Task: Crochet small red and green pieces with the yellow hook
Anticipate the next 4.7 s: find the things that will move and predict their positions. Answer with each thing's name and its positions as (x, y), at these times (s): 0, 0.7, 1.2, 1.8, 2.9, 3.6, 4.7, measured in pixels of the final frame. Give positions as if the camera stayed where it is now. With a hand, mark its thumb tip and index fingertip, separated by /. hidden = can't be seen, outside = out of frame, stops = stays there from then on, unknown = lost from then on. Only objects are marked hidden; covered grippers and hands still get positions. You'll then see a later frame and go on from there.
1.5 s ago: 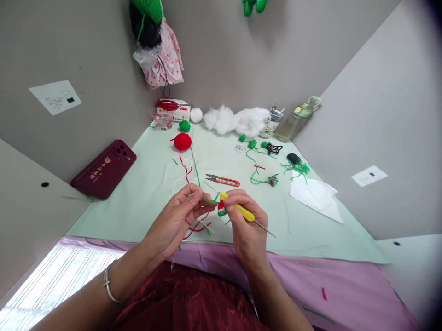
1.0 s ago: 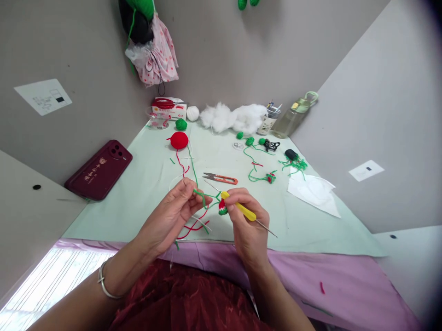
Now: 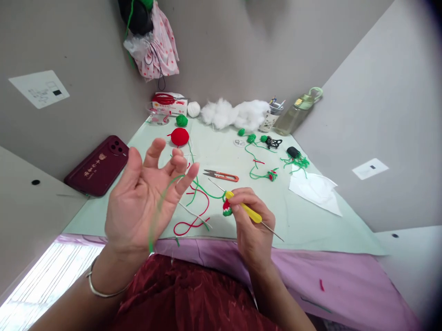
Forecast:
red, white and green crochet piece: (227, 207) (220, 201) (217, 202) (220, 201) (217, 204) (218, 204) (228, 207)
green working yarn strand: (188, 178) (198, 186) (200, 192) (199, 188) (199, 187) (199, 183) (195, 192)
left hand: (146, 142)/(172, 156) (223, 202)/(228, 191) (221, 206)/(221, 180) (218, 208)/(212, 204) (213, 201)/(218, 201) (217, 201)/(216, 200) (198, 188)/(195, 195)
right hand: (232, 201)/(229, 204) (230, 205)/(221, 196) (222, 205)/(221, 201) (225, 202)/(221, 199) (219, 206)/(220, 203) (224, 201)/(220, 199) (233, 203)/(236, 203)

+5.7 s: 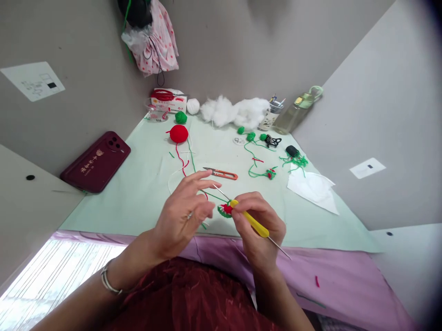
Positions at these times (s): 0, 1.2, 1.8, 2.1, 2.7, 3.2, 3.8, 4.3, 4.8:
yellow crochet hook: (254, 223) (243, 252) (234, 260) (236, 273) (243, 274) (256, 265) (228, 266) (230, 261) (247, 257)
red, white and green crochet piece: (225, 210) (210, 200) (208, 199) (206, 198) (207, 196) (210, 197) stops
left hand: (210, 200)/(217, 218) (215, 202)/(218, 180) (211, 203)/(217, 181) (208, 200)/(213, 178) (204, 200)/(213, 181) (204, 201)/(217, 189) (213, 197)/(212, 177) (208, 199)/(211, 185) (211, 198)/(209, 176)
right hand: (232, 209)/(233, 212) (224, 222)/(215, 208) (220, 221)/(208, 213) (218, 236)/(207, 220) (221, 238)/(211, 221) (226, 230)/(214, 218) (208, 224)/(196, 222) (214, 224)/(203, 217) (223, 222)/(210, 213)

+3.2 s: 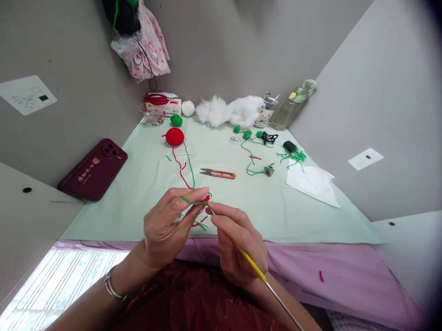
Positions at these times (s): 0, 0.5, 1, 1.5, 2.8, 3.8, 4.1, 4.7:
yellow crochet hook: (251, 264) (226, 266) (227, 261) (244, 256) (250, 248) (265, 224) (268, 229) (269, 233)
red, white and green crochet piece: (205, 199) (207, 198) (204, 196) (206, 199) (211, 209) (203, 202) (208, 202) (209, 204)
left hand: (200, 203)/(210, 190) (208, 198)/(206, 178) (204, 201)/(206, 186) (207, 199)/(203, 177) (216, 208)/(219, 186) (208, 206)/(216, 188) (213, 204)/(215, 184) (214, 204)/(216, 183)
right hand: (222, 231)/(208, 220) (205, 225)/(193, 224) (210, 225)/(198, 219) (219, 222)/(205, 215) (219, 223)/(212, 216) (233, 215)/(225, 214) stops

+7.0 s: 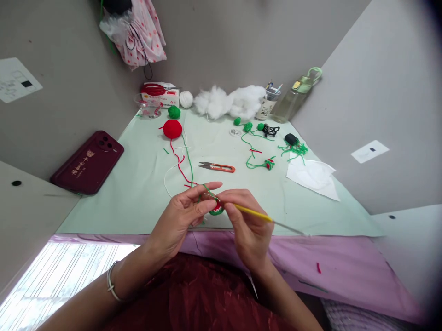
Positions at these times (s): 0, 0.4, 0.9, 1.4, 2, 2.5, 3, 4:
yellow crochet hook: (254, 213) (266, 203) (254, 219) (257, 210) (261, 217) (233, 240) (255, 212) (257, 204)
left hand: (221, 200)/(222, 184) (215, 197)/(219, 185) (220, 198)/(223, 183) (223, 207)/(225, 186) (216, 198)/(219, 187) (223, 202)/(216, 175) (224, 205)/(219, 179) (220, 208)/(220, 177)
right hand: (224, 204)/(215, 199) (241, 197)/(232, 198) (228, 204)/(219, 197) (230, 203)/(221, 202) (231, 205)/(222, 199) (219, 211)/(214, 200) (227, 202)/(221, 200) (234, 199)/(226, 199)

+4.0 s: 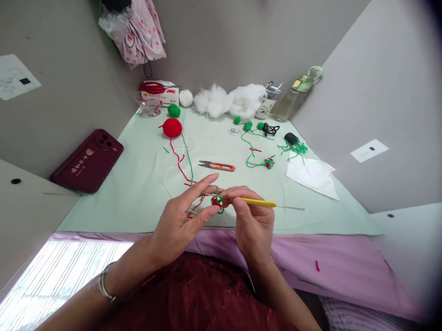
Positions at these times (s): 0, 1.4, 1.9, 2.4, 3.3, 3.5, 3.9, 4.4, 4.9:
yellow crochet hook: (257, 202) (267, 210) (263, 210) (260, 210) (266, 200) (266, 199) (250, 232) (264, 207) (260, 212)
red, white and green crochet piece: (219, 202) (207, 210) (215, 212) (211, 213) (203, 212) (205, 212) (221, 221) (219, 211) (223, 214)
left hand: (220, 206)/(220, 175) (216, 199)/(215, 172) (222, 204)/(220, 175) (220, 203)/(219, 177) (212, 203)/(215, 178) (215, 201)/(217, 179) (227, 212)/(217, 179) (215, 198)/(218, 201) (224, 201)/(227, 181)
right hand: (234, 198)/(226, 197) (239, 200)/(231, 199) (235, 200)/(226, 198) (233, 199)/(224, 198) (245, 197)/(240, 198) (246, 196)/(241, 198) (226, 208)/(220, 202) (237, 199)/(230, 197) (232, 202)/(225, 200)

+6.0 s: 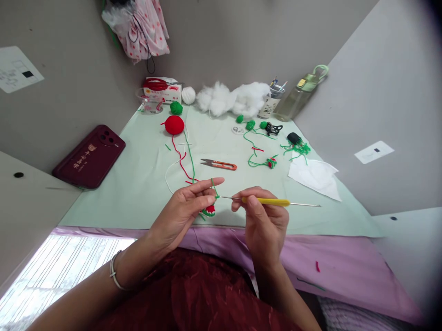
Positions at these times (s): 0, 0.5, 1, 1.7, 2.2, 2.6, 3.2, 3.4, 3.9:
yellow crochet hook: (270, 201) (231, 238) (270, 203) (262, 207) (262, 196) (262, 192) (261, 196) (262, 202) (239, 239)
red, white and green crochet piece: (209, 210) (214, 213) (206, 213) (219, 207) (222, 213) (230, 214) (219, 206) (216, 209) (211, 214)
left hand: (218, 194)/(222, 178) (222, 195)/(221, 176) (218, 200)/(223, 181) (220, 195)/(224, 179) (218, 191)/(219, 191) (214, 197)/(217, 202) (214, 191)/(226, 184) (223, 194)/(226, 180) (227, 196)/(230, 185)
right hand: (249, 195)/(243, 195) (219, 210)/(211, 202) (248, 196)/(243, 198) (235, 197)/(227, 195) (240, 192)/(233, 191) (248, 187)/(241, 189) (241, 191)/(233, 191) (238, 193)/(229, 192) (219, 209)/(216, 201)

